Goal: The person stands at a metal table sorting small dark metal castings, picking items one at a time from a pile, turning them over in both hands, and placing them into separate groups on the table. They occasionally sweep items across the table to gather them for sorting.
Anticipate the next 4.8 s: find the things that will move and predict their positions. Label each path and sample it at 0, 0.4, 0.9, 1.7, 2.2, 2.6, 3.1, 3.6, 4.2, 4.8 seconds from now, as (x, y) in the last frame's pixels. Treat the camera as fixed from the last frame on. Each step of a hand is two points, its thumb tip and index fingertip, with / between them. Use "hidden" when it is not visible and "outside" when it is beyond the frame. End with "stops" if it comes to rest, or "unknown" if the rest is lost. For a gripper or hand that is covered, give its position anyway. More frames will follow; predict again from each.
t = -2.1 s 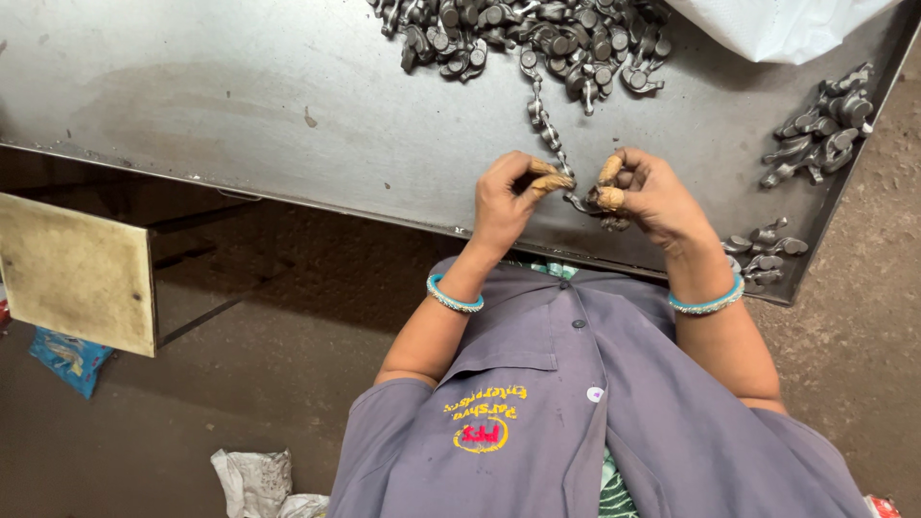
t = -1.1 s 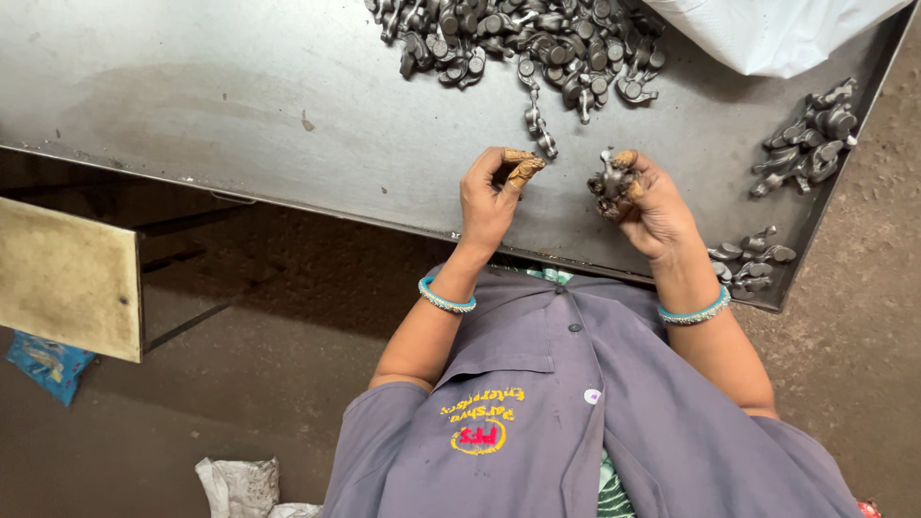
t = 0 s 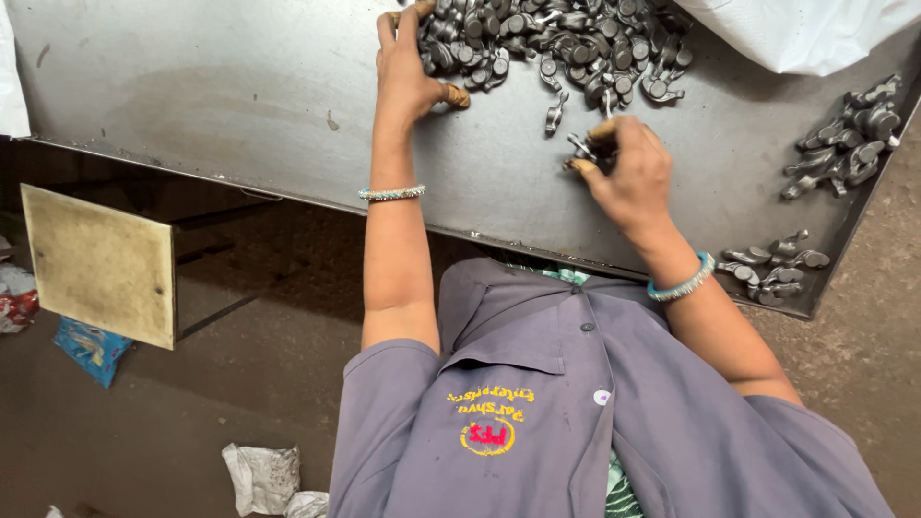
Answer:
dark metal casting: (581, 150) (630, 178) (652, 192) (674, 207) hidden hidden hidden hidden hidden hidden
handful of metal castings: (458, 55) (536, 112) (566, 133) stops
dark metal casting: hidden hidden (606, 189) (632, 187) (631, 189) (635, 191) (631, 192) (763, 47) hidden hidden
dark metal casting: hidden hidden (608, 143) (608, 143) (608, 143) (608, 143) (608, 143) (608, 143) (610, 164) (624, 179)
left hand: (474, 97)/outside (533, 162)/(513, 68) (616, 190)/(623, 170) (598, 184)/(604, 172) (597, 185)/(602, 171) (598, 184)/(606, 178) (601, 191)/(606, 187) (580, 180)/(575, 175) (592, 195)/(576, 157) (593, 183)/(593, 170)
right hand: (576, 163)/(602, 137) (619, 190)/(660, 170) (631, 205)/(666, 183) (653, 210)/(670, 225) (636, 208)/(673, 184) (653, 200)/(677, 175) (659, 190)/(646, 178) (690, 120)/(704, 101) (633, 166)/(653, 138) (645, 169)/(634, 163)

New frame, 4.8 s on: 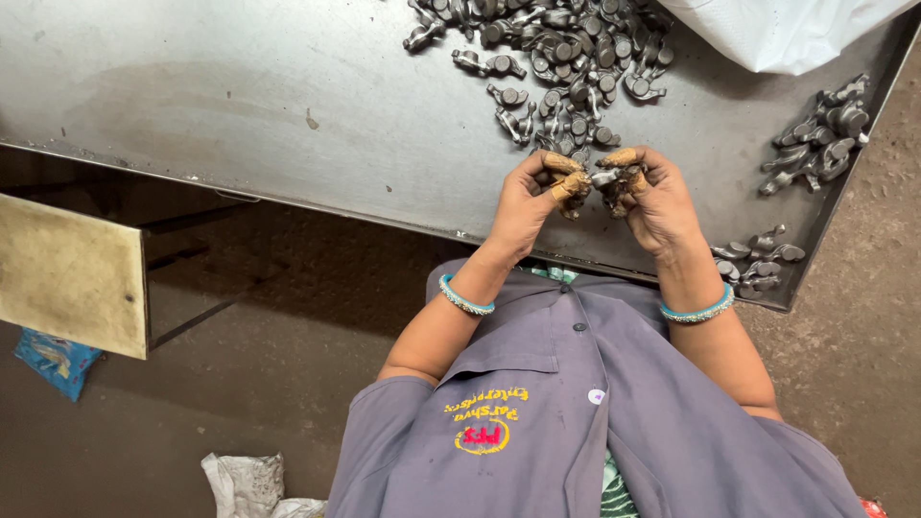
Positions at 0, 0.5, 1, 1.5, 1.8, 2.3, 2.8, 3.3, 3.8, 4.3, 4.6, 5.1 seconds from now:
handful of metal castings: (547, 127) (547, 127) (547, 127) (547, 127) (547, 127) (539, 143) (547, 152) (550, 154) stops
dark metal casting: (606, 177) (714, 46) hidden hidden hidden hidden hidden hidden hidden hidden hidden hidden
dark metal casting: (604, 137) (604, 137) (608, 148) (646, 165) (647, 165) hidden hidden hidden hidden hidden hidden hidden
dark metal casting: hidden (575, 158) (575, 158) (575, 158) (575, 158) (575, 158) (603, 171) (609, 191) hidden hidden hidden hidden
dark metal casting: hidden hidden hidden hidden hidden hidden (570, 154) (570, 154) (572, 158) (610, 178) (606, 188) hidden
left hand: (575, 181)/(575, 168) (542, 176)/(540, 157) (540, 178)/(519, 135) (531, 172)/(514, 109) (538, 172)/(514, 103) (525, 181)/(513, 111) (540, 194)/(524, 134) (546, 195)/(529, 136) (535, 192)/(526, 136) (548, 195)/(532, 138) (550, 196)/(531, 138) (543, 195)/(531, 137)
right hand: (626, 166)/(616, 161) (668, 126)/(685, 105) (612, 159)/(638, 140) (669, 174)/(647, 149) (663, 178)/(645, 157) (575, 178)/(592, 138) (597, 184)/(621, 166) (625, 197)/(621, 171) (573, 189)/(573, 150) (620, 186)/(633, 160) (626, 187)/(624, 160) (579, 159)/(579, 118)

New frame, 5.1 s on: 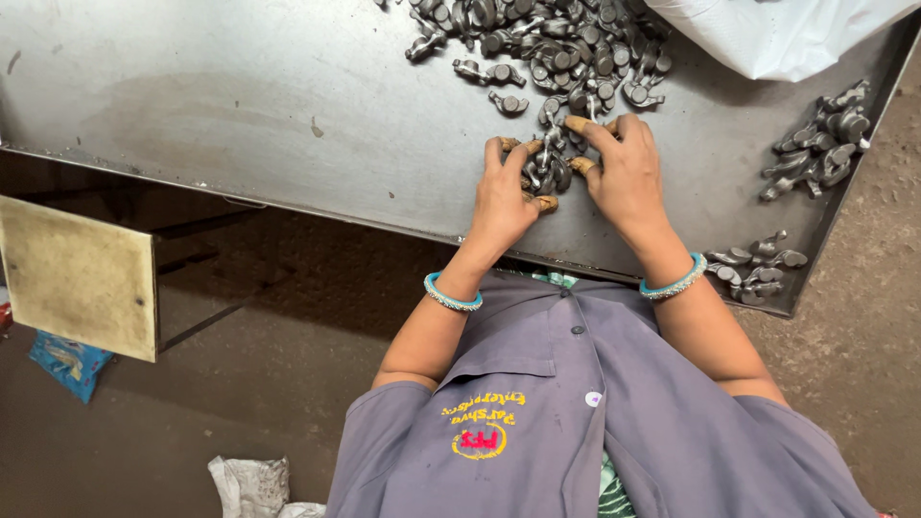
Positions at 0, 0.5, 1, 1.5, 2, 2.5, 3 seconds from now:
handful of metal castings: (547, 167) (563, 171) (591, 163) stops
dark metal casting: (577, 140) (622, 179) (649, 194) (630, 216) (657, 219) hidden hidden
dark metal casting: hidden hidden (619, 193) (617, 193) (645, 196) hidden hidden
dark metal casting: hidden hidden hidden (614, 168) (614, 168) (601, 181) (649, 182)
left hand: (544, 202)/(533, 144) (570, 204)/(551, 149) (595, 197)/(596, 178) (595, 188)/(593, 184) (585, 193)/(583, 188) (561, 184)/(556, 154) (565, 184)/(561, 153)
right hand: (580, 166)/(579, 125) (623, 187)/(656, 148) (622, 204)/(663, 164) (639, 198)/(647, 176) (650, 187)/(662, 174) (610, 198)/(623, 173) (671, 201)/(674, 170)

